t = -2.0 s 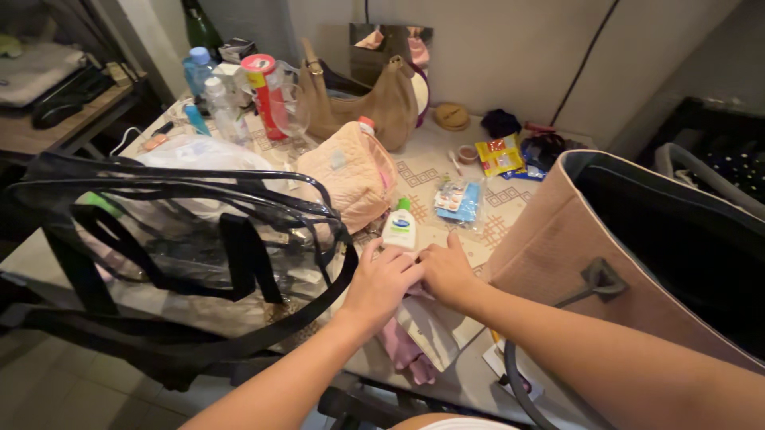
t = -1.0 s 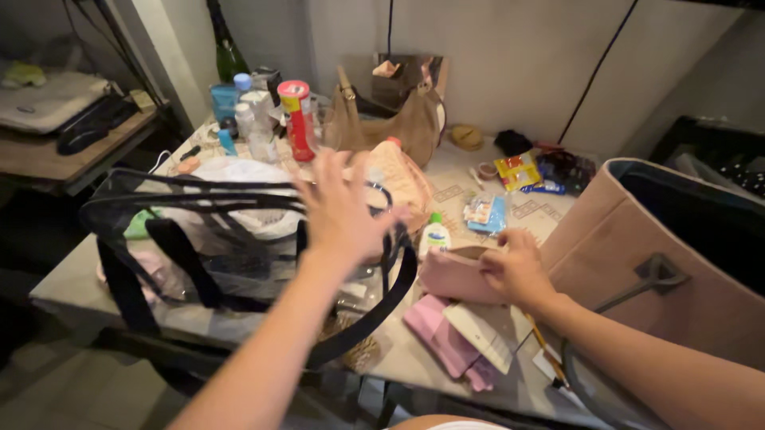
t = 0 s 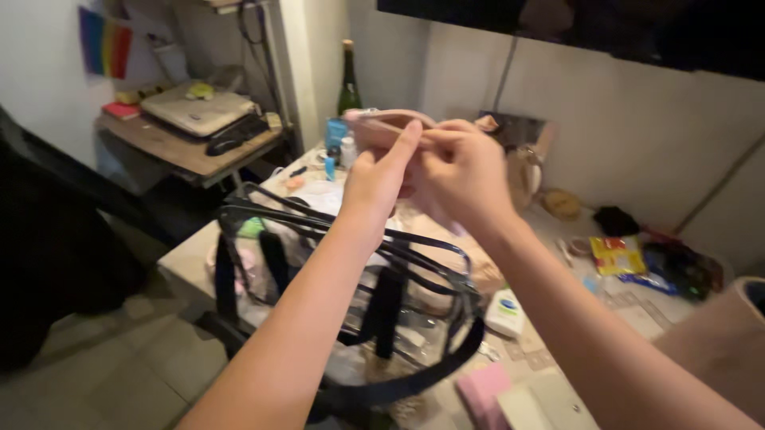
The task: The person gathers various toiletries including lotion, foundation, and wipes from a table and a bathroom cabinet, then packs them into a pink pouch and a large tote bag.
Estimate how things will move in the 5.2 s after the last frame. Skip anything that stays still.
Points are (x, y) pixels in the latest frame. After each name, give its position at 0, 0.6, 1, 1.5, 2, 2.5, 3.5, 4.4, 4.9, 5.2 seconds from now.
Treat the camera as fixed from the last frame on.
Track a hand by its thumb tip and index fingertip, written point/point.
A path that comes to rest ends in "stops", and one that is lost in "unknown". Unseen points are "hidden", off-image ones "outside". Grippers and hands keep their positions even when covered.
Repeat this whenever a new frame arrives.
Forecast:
flat pink zip pouch: (406, 161) (198, 163) (178, 202) (207, 186) (226, 174) (223, 182) (233, 199) (220, 192) (221, 193) (211, 191)
small blue tube: (330, 168) (330, 168) (330, 168) (330, 168) (334, 174) (326, 165) (235, 158) (230, 191) hidden hidden
left hand: (408, 129)/(404, 161) (171, 136)/(188, 153) (168, 170)/(173, 182) (202, 159)/(207, 172) (231, 155)/(235, 163) (231, 162)/(235, 170) (237, 178)/(245, 173) (228, 173)/(226, 174) (220, 175)/(220, 174) (218, 176)/(218, 174)
right hand: (429, 151)/(418, 143) (201, 135)/(204, 132) (188, 186)/(182, 185) (268, 135)/(273, 134) (334, 169)/(343, 156) (327, 159)/(334, 154) (242, 149)/(250, 154) (230, 178)/(240, 181) (236, 185)/(237, 184) (267, 162)/(264, 162)

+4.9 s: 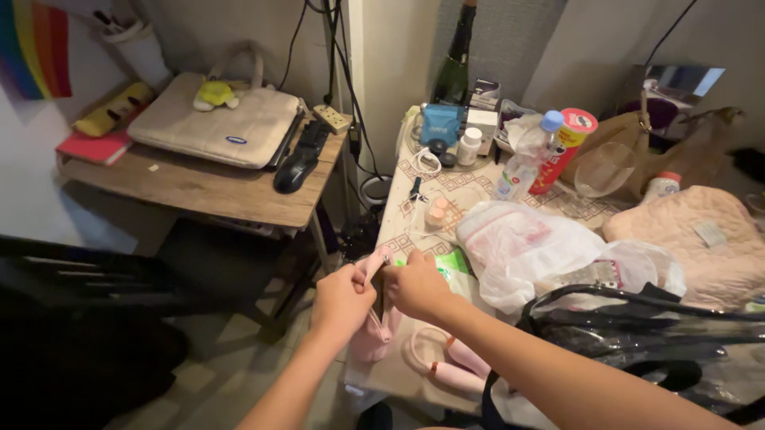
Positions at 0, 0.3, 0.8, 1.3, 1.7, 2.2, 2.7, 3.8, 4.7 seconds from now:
flat pink zip pouch: (375, 313) (375, 323) (395, 305) (377, 310) (360, 286) (382, 275) (508, 333) hidden hidden
small black cosmetic stick: (415, 189) (415, 189) (457, 218) (447, 204) (409, 173) (419, 227) hidden hidden hidden
left hand: (370, 287)/(364, 281) (372, 292)/(366, 286) (388, 280)/(381, 278) (369, 283)/(360, 282) (350, 255)/(342, 254) (387, 223)/(374, 222) (548, 271)/(524, 262) unknown
right hand: (389, 288)/(383, 284) (413, 233)/(402, 232) (453, 232)/(448, 224) (439, 218)/(441, 217) (421, 174)/(415, 168) (434, 235)/(424, 228) (558, 345)/(523, 304) unknown

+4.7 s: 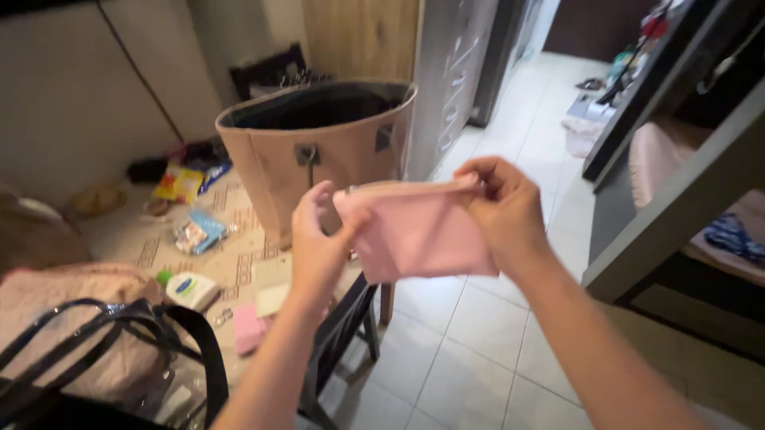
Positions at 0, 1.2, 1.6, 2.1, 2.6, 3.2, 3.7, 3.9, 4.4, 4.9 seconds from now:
flat pink zip pouch: (421, 229) (273, 90) (215, 116) (168, 130) (189, 144) (173, 132) stops
cream wallet: (273, 284) (273, 284) (273, 284) (273, 284) (273, 284) (252, 272) (235, 272) (234, 272) (235, 275) (225, 273)
left hand: (365, 214)/(337, 186) (221, 154)/(217, 155) (172, 170)/(170, 171) (141, 175)/(145, 179) (131, 205)/(119, 192) (226, 261)/(201, 268) (194, 255)/(183, 259) (197, 251)/(182, 260) (223, 253)/(186, 257) (227, 257)/(185, 262)
right hand: (458, 191)/(462, 178) (232, 133)/(227, 131) (205, 157)/(207, 154) (216, 186)/(209, 165) (209, 170)/(208, 172) (240, 206)/(216, 195) (252, 241)/(246, 227) (246, 243)/(248, 235) (244, 249)/(233, 244) (239, 237)/(219, 240)

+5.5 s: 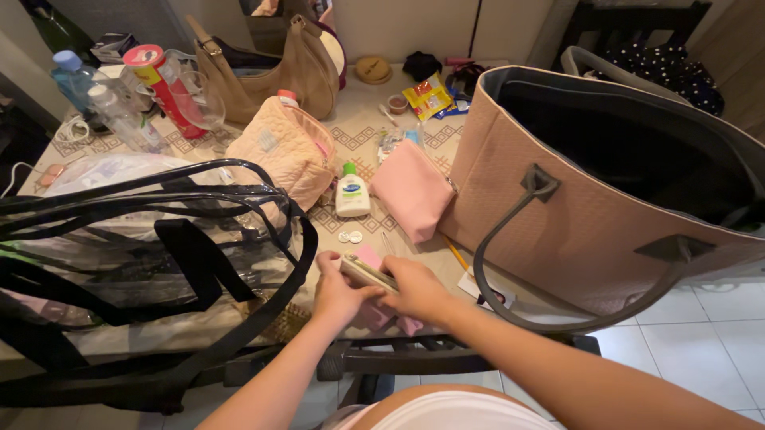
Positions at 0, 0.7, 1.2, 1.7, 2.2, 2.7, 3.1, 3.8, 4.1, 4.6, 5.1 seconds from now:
cream wallet: (369, 276) (397, 271) (413, 268) (415, 267) (402, 282) (407, 263) (406, 277) stops
pink wallet with star charm: (375, 308) (373, 296) (373, 289) (373, 292) (358, 315) (370, 297) (371, 315) stops
large pink tote bag: (607, 189) (607, 189) (607, 189) (607, 189) (607, 189) (607, 189) (607, 189) (586, 230) (600, 235) (598, 183) (598, 183)
peach quilted makeup bag: (282, 152) (282, 152) (282, 152) (282, 152) (282, 152) (282, 152) (282, 152) (282, 152) (282, 152) (282, 152) (265, 142)
left hand: (379, 293)/(338, 259) (363, 290)/(347, 261) (364, 296)/(352, 264) (378, 277)/(359, 253) (378, 266)/(375, 246) (366, 275)/(364, 258) (386, 226)/(383, 211) (458, 177)/(474, 140) (456, 177)/(461, 134) (382, 190)/(373, 157) (328, 219)/(321, 188)
right hand: (381, 299)/(383, 275) (406, 270)/(417, 253) (438, 260)/(448, 262) (439, 271)/(438, 264) (422, 255)/(413, 240) (437, 276)/(437, 257) (459, 184)/(464, 143) (513, 277)/(497, 251) (548, 271)/(537, 217) (517, 148)/(529, 97) (299, 138)/(309, 145)

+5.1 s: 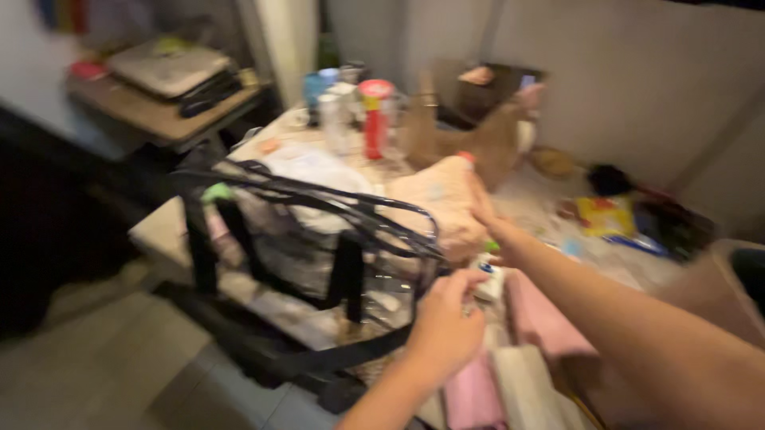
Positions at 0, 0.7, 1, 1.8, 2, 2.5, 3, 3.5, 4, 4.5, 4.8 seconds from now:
peach quilted makeup bag: (440, 205) (477, 209) (539, 310) (536, 410) (540, 410) (522, 403) (527, 400) (526, 381) (521, 381) (533, 388) (545, 397)
small pink case: hidden hidden hidden (563, 366) (566, 369) (528, 379) (544, 370) (557, 366) (561, 365) (569, 366) (607, 373)
left hand: (472, 311)/(480, 279) (474, 289)/(480, 255) (510, 309)/(519, 253) outside (477, 427)/(488, 424) (471, 408)/(473, 403) (497, 407)/(484, 400) (536, 392)/(519, 384) (514, 359)/(494, 360) (494, 362)/(499, 354) (568, 347)/(571, 322)
right hand: (468, 213)/(471, 220) (515, 182)/(510, 175) (581, 267)/(571, 258) (564, 388)/(582, 357) (566, 382)/(591, 329) (533, 398)/(551, 361) (580, 377)/(587, 370) (589, 392)/(589, 374) (594, 391)/(592, 371) (600, 392)/(600, 377) (609, 391)/(598, 348)

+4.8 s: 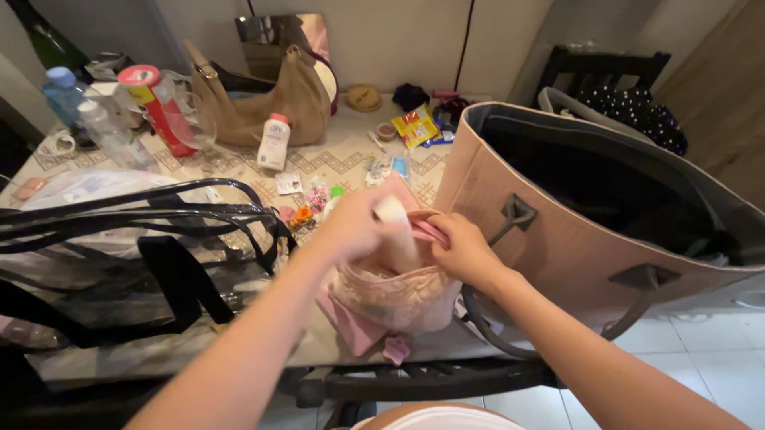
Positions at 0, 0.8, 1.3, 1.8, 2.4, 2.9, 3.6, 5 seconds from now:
peach quilted makeup bag: (394, 275) (377, 324) (377, 324) hidden hidden hidden hidden hidden
small pink case: (427, 233) (384, 297) hidden hidden hidden hidden hidden hidden
foundation bottle with white cap: (396, 232) (514, 168) outside outside outside outside hidden hidden
left hand: (397, 229)/(393, 210) (503, 111)/(499, 140) outside outside outside outside outside unknown
right hand: (437, 246)/(421, 220) (571, 230)/(556, 181) outside outside outside outside unknown

